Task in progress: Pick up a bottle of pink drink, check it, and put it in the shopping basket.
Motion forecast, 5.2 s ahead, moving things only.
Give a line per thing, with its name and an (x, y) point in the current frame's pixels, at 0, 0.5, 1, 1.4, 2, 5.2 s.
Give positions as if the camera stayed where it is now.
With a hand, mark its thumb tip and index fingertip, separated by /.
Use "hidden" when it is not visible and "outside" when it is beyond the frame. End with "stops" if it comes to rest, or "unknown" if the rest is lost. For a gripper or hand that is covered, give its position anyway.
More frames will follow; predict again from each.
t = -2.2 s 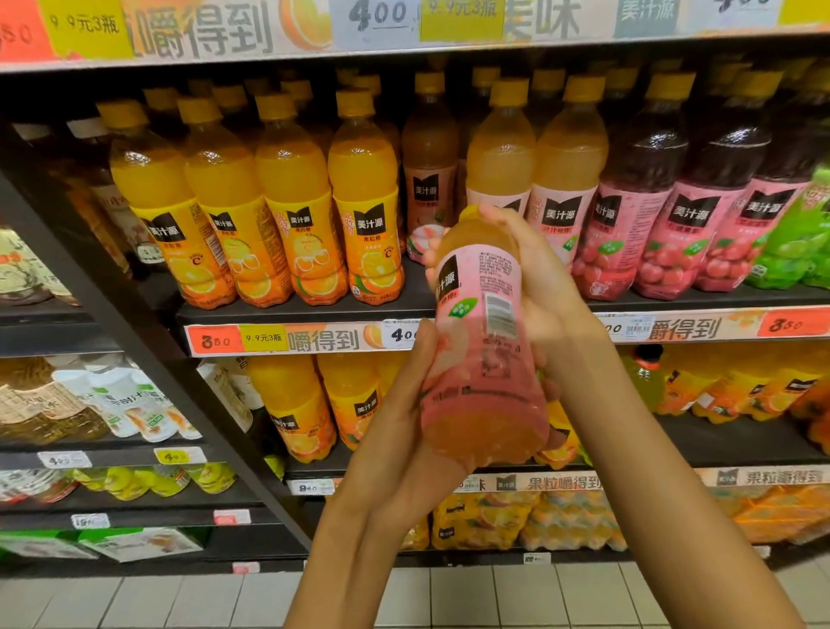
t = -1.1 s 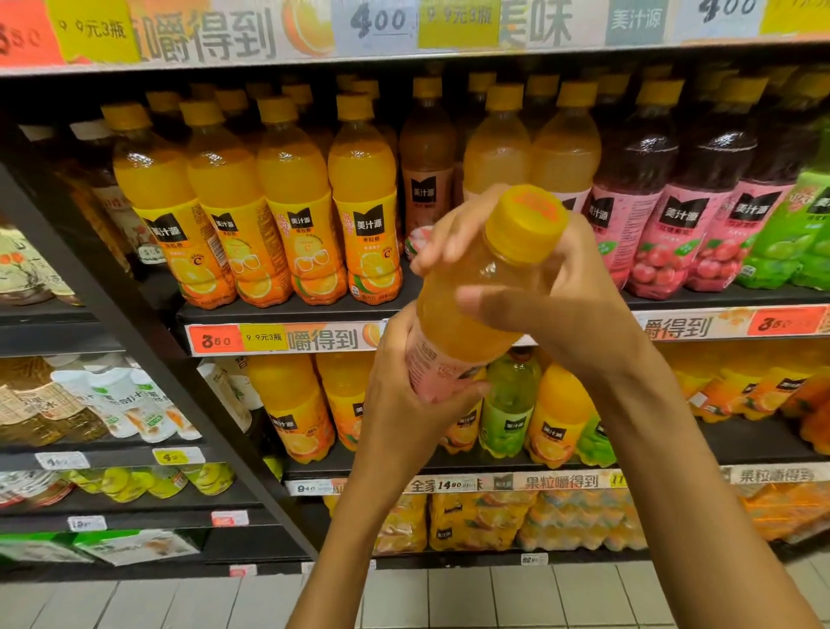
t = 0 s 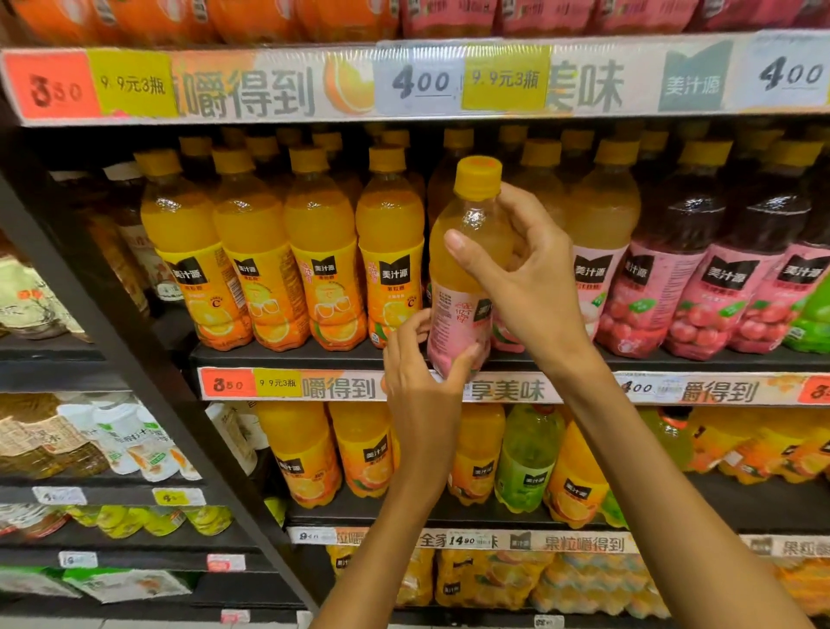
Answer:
peach juice bottle with pink label: (466, 272) (466, 262) (458, 254) stops
peach juice bottle with pink label: (536, 188) (536, 188) (536, 188) (536, 188) (530, 293) hidden
left hand: (476, 344)/(433, 310) (463, 331)/(415, 299) (462, 338)/(425, 293) (459, 333)/(427, 295) (499, 368)/(457, 307) unknown
right hand: (450, 234)/(477, 187) (463, 255)/(493, 189) (447, 237)/(489, 202) (524, 184)/(573, 181) (473, 288)/(499, 226) unknown

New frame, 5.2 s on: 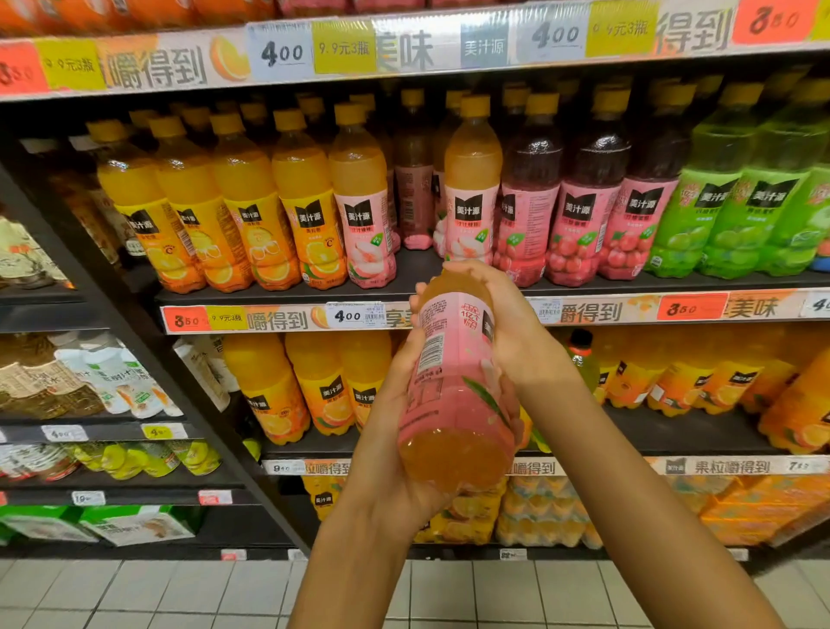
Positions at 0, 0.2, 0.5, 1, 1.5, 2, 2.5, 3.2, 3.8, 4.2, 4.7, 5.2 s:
peach juice bottle with pink label: hidden (467, 355) (495, 318) (460, 304) (456, 318) (469, 306) (464, 279) (452, 294) (446, 268) (459, 272) (462, 275) (453, 270)

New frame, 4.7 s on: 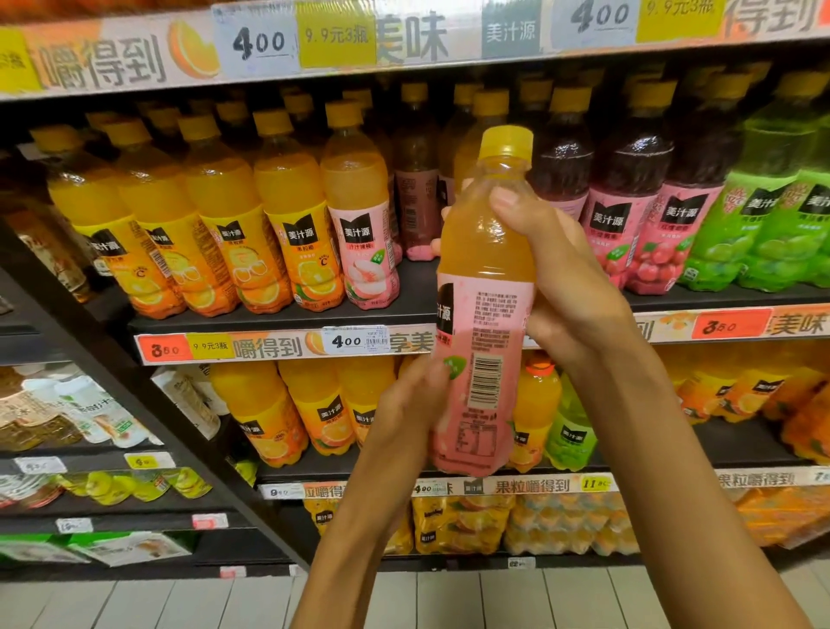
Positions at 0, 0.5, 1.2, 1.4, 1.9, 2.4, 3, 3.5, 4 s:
peach juice bottle with pink label: (484, 309) (475, 304) (483, 305) (490, 320) (493, 331) (515, 343) (517, 347) (489, 322) (479, 356)
left hand: (461, 363)/(486, 371) (436, 350)/(487, 352) (504, 390)/(495, 365) (511, 395)/(496, 359) (505, 393)/(504, 374) (492, 409)/(520, 389) (492, 416)/(481, 351) (484, 392)/(490, 364) (447, 358)/(494, 373)
right hand: (482, 201)/(457, 201) (476, 194)/(449, 187) (492, 192)/(457, 179) (476, 214)/(456, 201) (496, 208)/(461, 203) (521, 221)/(468, 203) (502, 290)/(484, 273) (501, 217)/(471, 204) (462, 228)/(450, 243)

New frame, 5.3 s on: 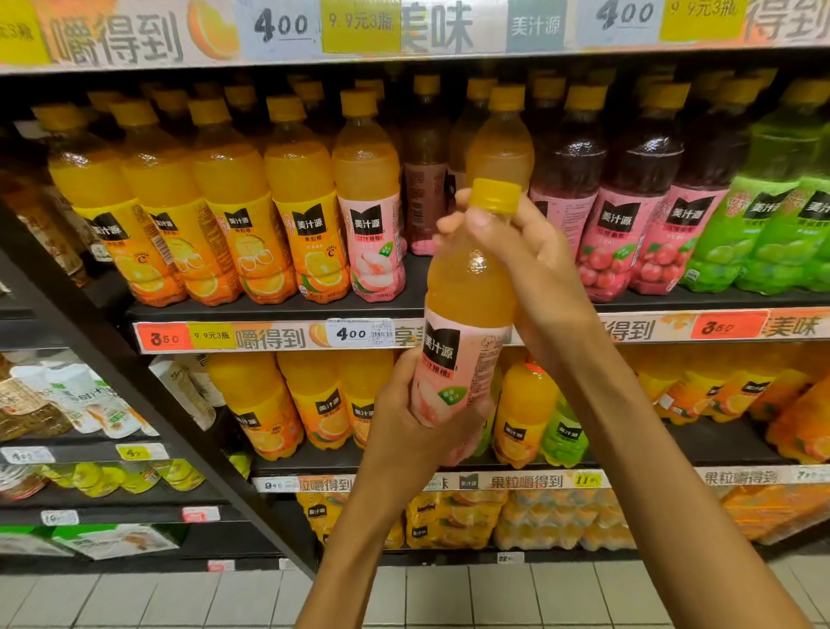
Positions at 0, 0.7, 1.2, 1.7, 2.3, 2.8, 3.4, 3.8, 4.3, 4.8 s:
peach juice bottle with pink label: (466, 318) (461, 328) (467, 294) (451, 265) (436, 217) (431, 207) (432, 200) stops
peach juice bottle with pink label: (501, 156) (501, 156) (501, 156) (501, 156) (501, 156) (501, 156) (501, 156) (501, 156) (526, 229) (522, 314)
left hand: (485, 407)/(466, 359) (471, 414)/(440, 332) (512, 387)/(453, 325) (450, 322)/(447, 299) (442, 286)/(404, 253) (445, 277)/(394, 252) (437, 288)/(405, 254) (453, 285)/(426, 242) (519, 320)/(470, 254) (548, 391)/(535, 364)
right hand: (462, 221)/(453, 200) (443, 330)/(425, 242) (463, 200)/(448, 212) (454, 186)/(438, 174) (426, 180)/(447, 133) (431, 197)/(463, 143) (461, 154)/(484, 128) (481, 148)/(522, 135) (508, 167)/(520, 147) (536, 177)/(483, 190)

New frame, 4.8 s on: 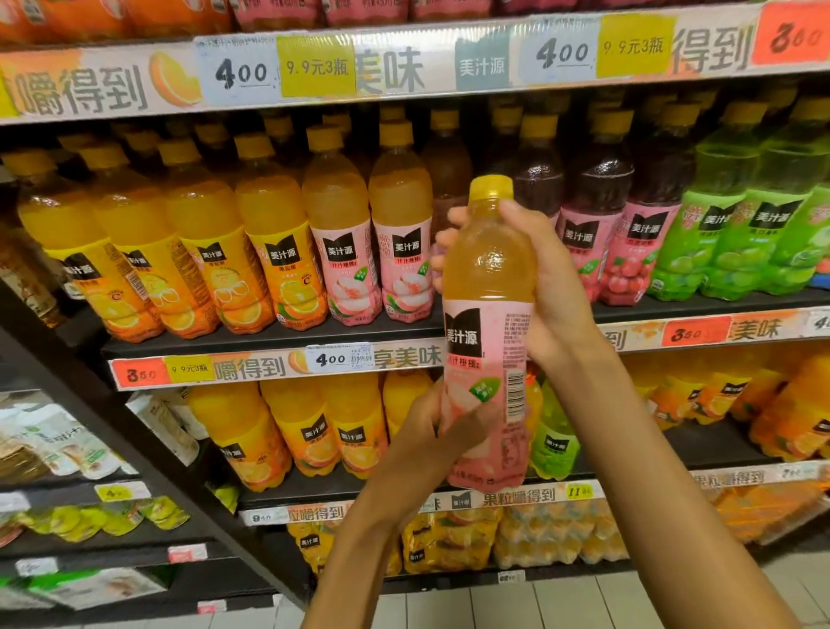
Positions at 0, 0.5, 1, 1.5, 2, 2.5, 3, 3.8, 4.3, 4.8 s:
peach juice bottle with pink label: (486, 335) (475, 343) (489, 354) (495, 377) (484, 398) (494, 340) (487, 321) (489, 331) (488, 343) (479, 342)
left hand: (514, 410)/(507, 381) (446, 350)/(500, 370) (486, 353)/(518, 373) (513, 384)/(540, 395) (485, 393)/(529, 394) (516, 413)/(499, 367) (514, 387)/(466, 330) (512, 419)/(471, 344) (472, 376)/(510, 375) (460, 361)/(505, 370)
right hand: (493, 204)/(443, 218) (494, 200)/(454, 219) (497, 211)/(463, 240) (465, 246)/(450, 259) (449, 283)/(436, 311) (489, 223)/(464, 194) (455, 315)/(450, 257) (476, 257)/(451, 260) (493, 213)/(447, 227) (490, 211)/(445, 225)

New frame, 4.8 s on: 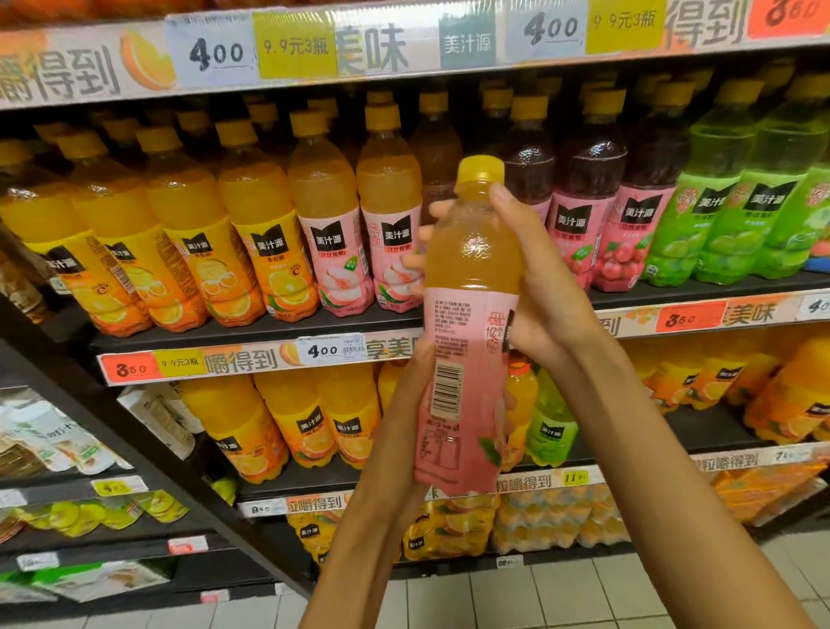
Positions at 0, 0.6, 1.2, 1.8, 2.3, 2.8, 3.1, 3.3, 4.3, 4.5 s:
peach juice bottle with pink label: (468, 331) (469, 316) (477, 280) (459, 227) (450, 224) (453, 218) stops
dark red grape juice bottle: (525, 169) (525, 169) (525, 169) (525, 169) (525, 169) (525, 169) (525, 169) (525, 169) (682, 370) (726, 473)
left hand: (448, 350)/(496, 359) (459, 336)/(498, 343) (501, 349)/(493, 307) (472, 289)/(426, 239) (463, 287)/(422, 257) (471, 283)/(428, 256) (470, 280)/(434, 257) (467, 275)/(426, 251) (596, 363)/(609, 369) (617, 411)/(640, 438)
right hand: (478, 196)/(433, 211) (462, 200)/(443, 214) (469, 168)/(460, 180) (441, 195)/(456, 137) (440, 196)/(475, 145) (458, 203)/(481, 152) (454, 196)/(483, 152) (499, 151)/(546, 127) outside/(784, 288) outside

